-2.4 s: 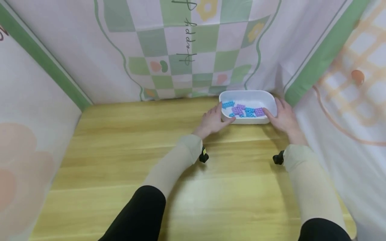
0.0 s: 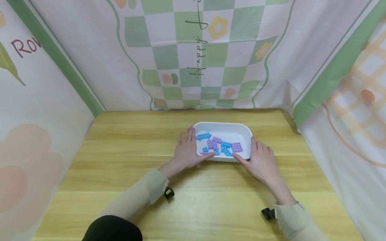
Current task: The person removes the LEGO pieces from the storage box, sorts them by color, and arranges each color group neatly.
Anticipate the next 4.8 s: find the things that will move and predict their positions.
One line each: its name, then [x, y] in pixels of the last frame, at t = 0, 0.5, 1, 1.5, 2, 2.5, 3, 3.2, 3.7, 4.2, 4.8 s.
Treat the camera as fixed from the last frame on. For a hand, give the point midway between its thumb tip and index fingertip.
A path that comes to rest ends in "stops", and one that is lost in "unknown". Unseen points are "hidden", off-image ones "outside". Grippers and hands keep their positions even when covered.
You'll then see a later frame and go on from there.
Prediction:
white plastic storage box: [223, 141] [209, 147] [197, 151] [197, 153] [196, 153] [196, 153] [193, 153] [193, 152] [188, 154] [188, 155] [185, 155]
long blue LEGO piece with axles: [203, 137] [203, 137] [203, 137] [203, 137] [172, 152] [173, 152] [174, 149] [177, 146] [192, 145] [212, 146] [225, 151]
left hand: [212, 140] [197, 147] [185, 152] [184, 155] [184, 157] [183, 157] [180, 156] [179, 156] [177, 157] [174, 158] [170, 159]
right hand: [252, 146] [238, 147] [210, 151] [187, 154] [183, 155] [180, 153] [182, 150] [185, 147] [200, 146] [218, 147] [232, 152]

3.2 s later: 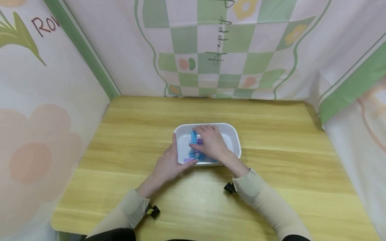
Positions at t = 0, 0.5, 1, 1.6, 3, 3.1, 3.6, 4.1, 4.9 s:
white plastic storage box: [207, 144] [203, 145] [202, 146] [199, 146] [182, 153] stops
long blue LEGO piece with axles: [194, 137] [210, 137] [231, 139] [243, 145] [242, 150] stops
left hand: [193, 146] [190, 147] [187, 148] [184, 149] [166, 155] stops
right hand: [199, 138] [215, 138] [235, 140] [248, 146] [248, 150] [248, 150] [247, 149] [233, 144] [198, 163]

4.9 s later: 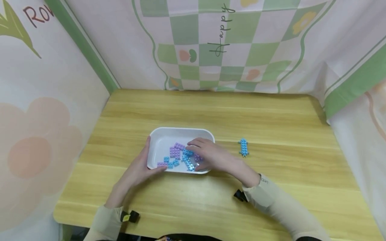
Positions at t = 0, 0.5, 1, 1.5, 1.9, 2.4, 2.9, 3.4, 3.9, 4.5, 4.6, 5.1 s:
long blue LEGO piece with axles: [188, 163] [188, 163] [187, 161] [187, 157] [193, 148] [212, 141] [232, 137] [249, 140] [256, 148] stops
right hand: [199, 159] [195, 163] [194, 163] [195, 157] [201, 149] [220, 142] [240, 137] [256, 141] [262, 147] [261, 149] [261, 148] [252, 140]

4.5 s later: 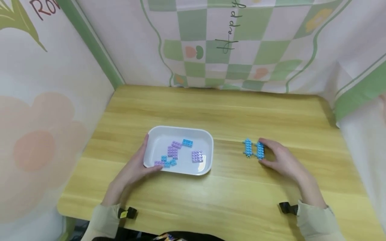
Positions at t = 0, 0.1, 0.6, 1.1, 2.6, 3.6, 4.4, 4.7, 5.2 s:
medium blue rectangular LEGO piece: [188, 143] [188, 143] [188, 143] [188, 143] [186, 143] [188, 141] [194, 140] [194, 140] [199, 140]
right hand: [267, 150] [267, 150] [258, 141] [242, 134] [192, 146] [194, 142] [199, 142] stops

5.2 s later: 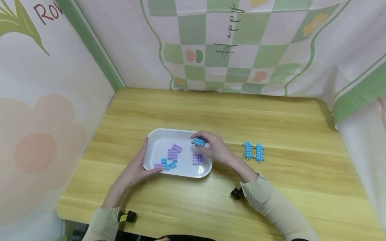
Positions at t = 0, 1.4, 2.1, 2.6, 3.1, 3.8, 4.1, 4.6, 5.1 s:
medium blue rectangular LEGO piece: [199, 142] [192, 148] [187, 150] [187, 159] [185, 157] [197, 153] [213, 150] [244, 146] [268, 151]
right hand: [202, 143] [193, 151] [190, 153] [189, 162] [188, 162] [200, 156] [215, 152] [246, 149] [269, 154]

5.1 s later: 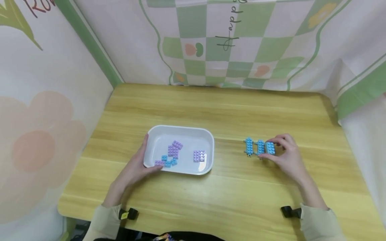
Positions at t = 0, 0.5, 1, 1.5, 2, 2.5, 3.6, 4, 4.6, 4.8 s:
small blue square LEGO piece: [164, 158] [164, 158] [164, 158] [164, 158] [164, 158] [164, 158] [165, 158] [166, 156] [176, 146] [185, 143]
right hand: [271, 150] [278, 152] [278, 152] [277, 146] [239, 137] [184, 148] [173, 160] [173, 160] [182, 147] [191, 145]

